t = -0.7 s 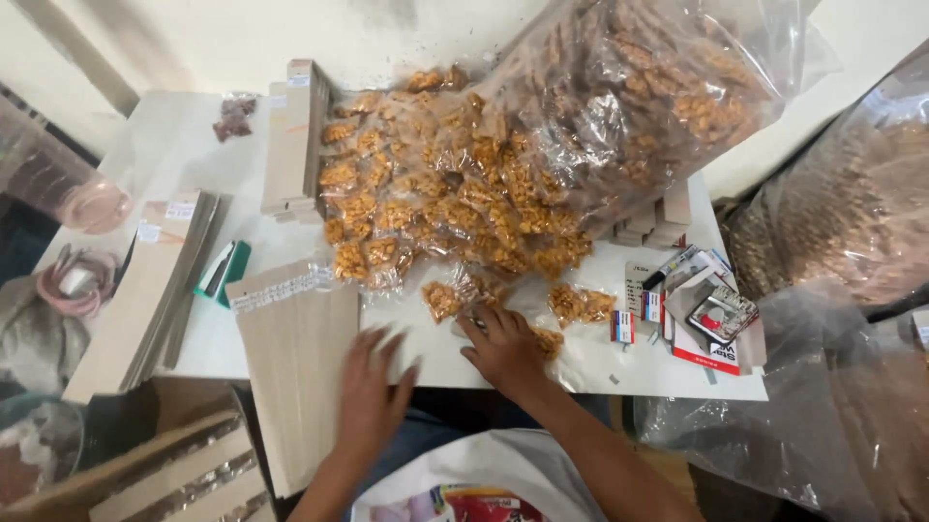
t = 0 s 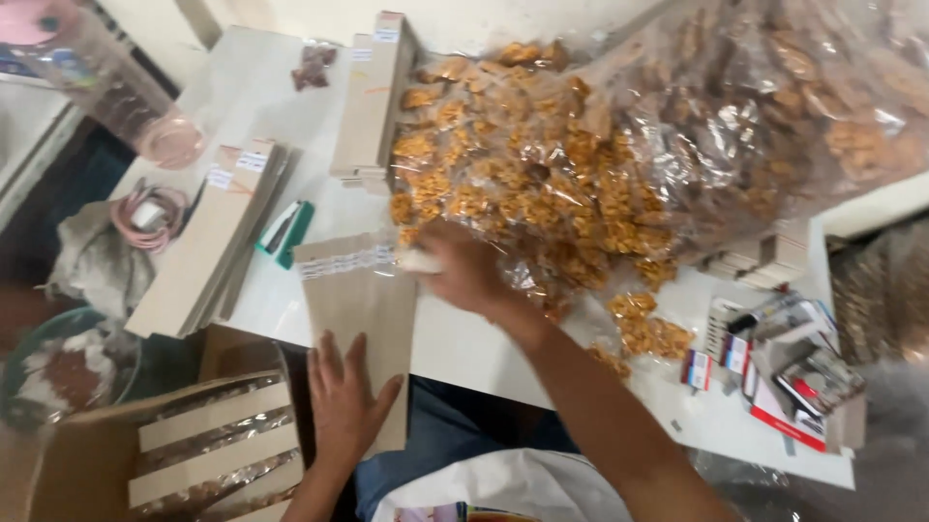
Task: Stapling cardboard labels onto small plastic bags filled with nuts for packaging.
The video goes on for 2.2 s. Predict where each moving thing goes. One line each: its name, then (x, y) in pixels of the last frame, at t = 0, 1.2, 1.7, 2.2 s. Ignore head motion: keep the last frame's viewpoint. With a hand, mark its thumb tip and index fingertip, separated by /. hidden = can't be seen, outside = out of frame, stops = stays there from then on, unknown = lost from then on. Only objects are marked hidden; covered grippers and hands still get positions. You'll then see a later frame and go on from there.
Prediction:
small white metal stapler: (421, 262) (447, 345) (593, 316) (514, 419)
fanned stack of cardboard label strips: (357, 331) (401, 344) (401, 356) (400, 359)
left hand: (398, 380)/(358, 337) (427, 389)/(372, 347) (420, 424)/(378, 385) (409, 439)/(399, 444)
right hand: (418, 272)/(418, 242) (457, 353)/(432, 322) (558, 306)/(561, 302) (529, 395)/(512, 381)

